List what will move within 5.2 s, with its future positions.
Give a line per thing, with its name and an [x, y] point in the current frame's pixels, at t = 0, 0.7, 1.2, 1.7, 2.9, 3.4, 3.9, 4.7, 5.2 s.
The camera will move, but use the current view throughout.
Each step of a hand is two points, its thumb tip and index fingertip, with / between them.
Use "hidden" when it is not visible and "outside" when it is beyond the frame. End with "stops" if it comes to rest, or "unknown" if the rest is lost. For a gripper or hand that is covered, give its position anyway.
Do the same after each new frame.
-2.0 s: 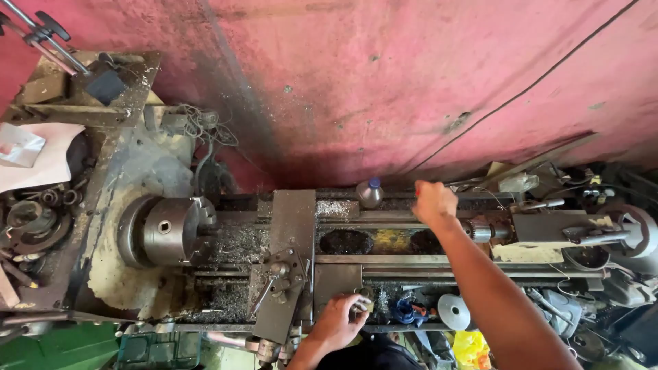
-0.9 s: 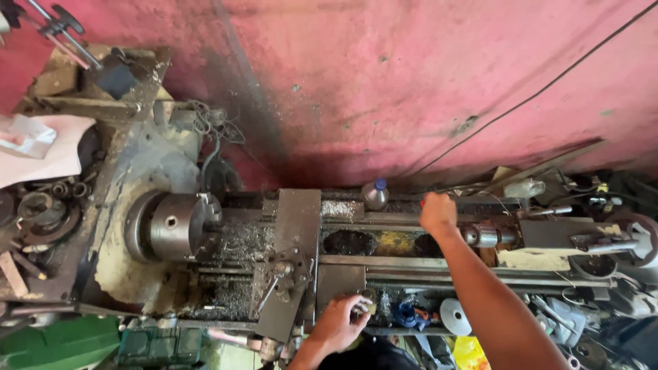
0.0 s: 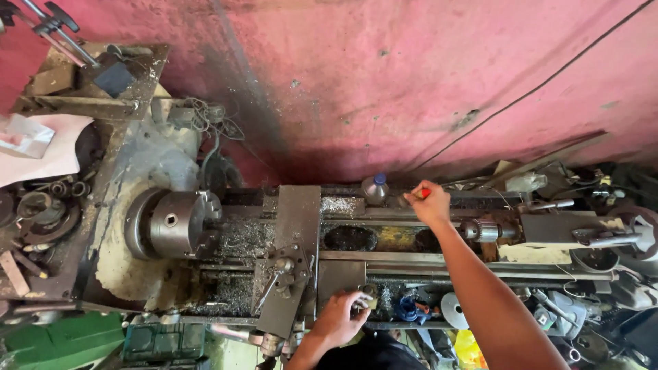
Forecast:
small red-handled brush: [418, 195] [417, 204] [415, 205] [400, 213] [353, 216] [362, 220] [371, 225] [415, 198] [418, 196]
left hand: [371, 311]/[373, 302] [371, 314]/[372, 304] [369, 318]/[369, 307] [361, 324]/[360, 313] [354, 337]/[354, 326] [357, 336]/[358, 326] [361, 338]/[361, 327] [365, 347]/[366, 336] [368, 340]/[369, 330]
right hand: [406, 195]/[413, 199] [422, 209]/[419, 209] [413, 202]/[416, 205] [398, 209]/[398, 211] [354, 223]/[350, 221] [366, 224]/[361, 222] [369, 229]/[364, 229] [407, 199]/[409, 201] [418, 201]/[414, 203]

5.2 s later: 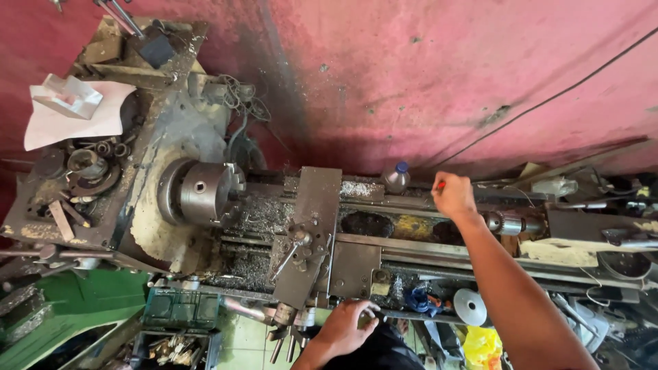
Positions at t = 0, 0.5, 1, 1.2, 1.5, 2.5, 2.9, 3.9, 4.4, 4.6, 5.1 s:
small red-handled brush: [439, 186] [442, 182] [446, 183] [447, 183] [441, 187] [427, 210] [427, 223] [412, 242] [421, 223] [408, 223] [374, 210]
right hand: [438, 191]/[434, 193] [433, 186]/[437, 186] [453, 194]/[451, 191] [443, 185]/[442, 186] [442, 192]/[440, 189] [424, 214]/[425, 221] [424, 225]/[420, 218] [410, 241]/[403, 237] [409, 221]/[410, 216] [401, 221]/[400, 220] [374, 212]/[365, 209]

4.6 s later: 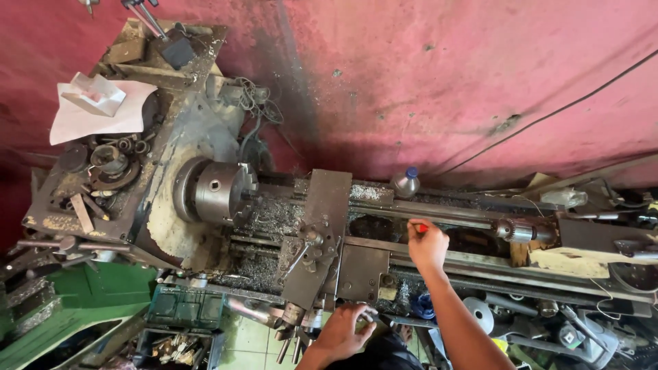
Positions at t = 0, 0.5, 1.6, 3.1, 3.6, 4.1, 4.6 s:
small red-handled brush: [417, 228] [384, 214] [394, 215] [447, 197] [397, 219] [390, 230] [401, 229]
left hand: [376, 326]/[376, 316] [376, 327]/[375, 318] [373, 325]/[376, 316] [388, 310]/[389, 301] [386, 307]/[386, 300] [377, 308]/[379, 299] [372, 310]/[376, 302]
right hand: [411, 226]/[410, 225] [384, 217]/[375, 213] [392, 218]/[385, 213] [444, 202]/[437, 197] [387, 220]/[384, 216] [390, 229]/[385, 226] [397, 222]/[395, 224]

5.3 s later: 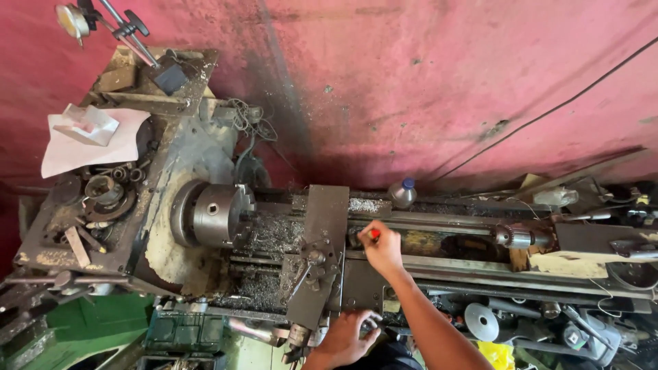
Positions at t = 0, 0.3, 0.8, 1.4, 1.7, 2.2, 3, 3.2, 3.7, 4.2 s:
small red-handled brush: [369, 235] [382, 241] [374, 230] [382, 255] [371, 258] [382, 265] [382, 275] [402, 269] [396, 269] [417, 253]
left hand: [379, 333]/[380, 321] [380, 333]/[381, 324] [379, 341]/[380, 330] [382, 355]/[381, 343] [386, 357]/[387, 344] [375, 355]/[374, 343] [379, 351]/[381, 341] [379, 351]/[383, 338] [390, 346]/[375, 340] [381, 318]/[368, 283]
right hand: [360, 234]/[363, 237] [376, 240]/[377, 240] [369, 232]/[367, 233] [371, 252]/[377, 256] [362, 257]/[363, 256] [370, 262]/[379, 267] [382, 277]/[381, 271] [394, 268]/[398, 270] [391, 271]/[390, 265] [410, 252]/[414, 245]

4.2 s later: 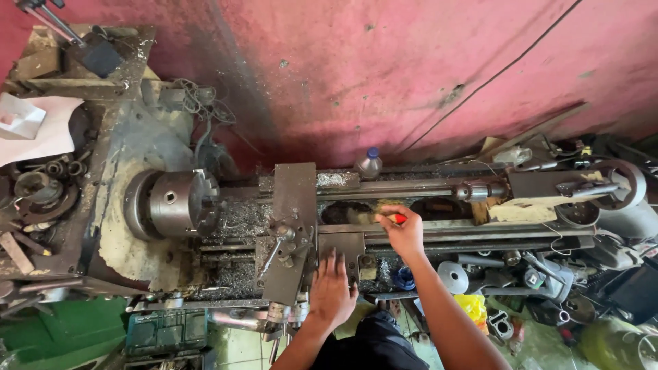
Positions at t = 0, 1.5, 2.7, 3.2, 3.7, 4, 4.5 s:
small red-handled brush: [385, 218] [350, 213] [401, 215] [419, 211] [445, 218] [453, 219] [456, 220]
left hand: [357, 284]/[341, 253] [371, 299]/[372, 285] [375, 291]/[372, 283] [379, 291]/[379, 280] [382, 293]/[380, 282] [382, 294]/[383, 285] [387, 293]/[385, 282]
right hand: [378, 217]/[381, 210] [344, 215]/[348, 210] [393, 218]/[397, 216] [410, 211]/[415, 210] [436, 219]/[440, 216] [444, 215]/[449, 215] [449, 217]/[449, 218]

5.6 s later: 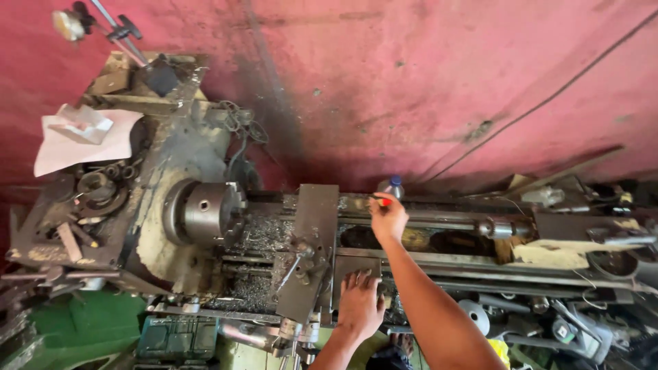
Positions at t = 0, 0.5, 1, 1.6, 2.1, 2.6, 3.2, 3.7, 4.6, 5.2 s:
small red-handled brush: [377, 202] [392, 192] [368, 190] [362, 198] [359, 226] [366, 205] [389, 219] [395, 221] [400, 219] [429, 212]
left hand: [382, 297]/[378, 280] [377, 300]/[372, 270] [377, 314]/[374, 276] [379, 315]/[373, 276] [380, 304]/[374, 281] [374, 302]/[371, 286] [374, 301]/[370, 291] [374, 306]/[369, 291] [378, 311]/[374, 293] [379, 313]/[373, 295]
right hand: [374, 200]/[375, 196] [390, 193]/[388, 190] [366, 185]/[367, 186] [363, 197]/[359, 197] [355, 228]/[356, 231] [365, 202]/[366, 203] [382, 212]/[385, 214] [386, 211]/[393, 221] [390, 210]/[400, 219] [421, 202]/[428, 209]

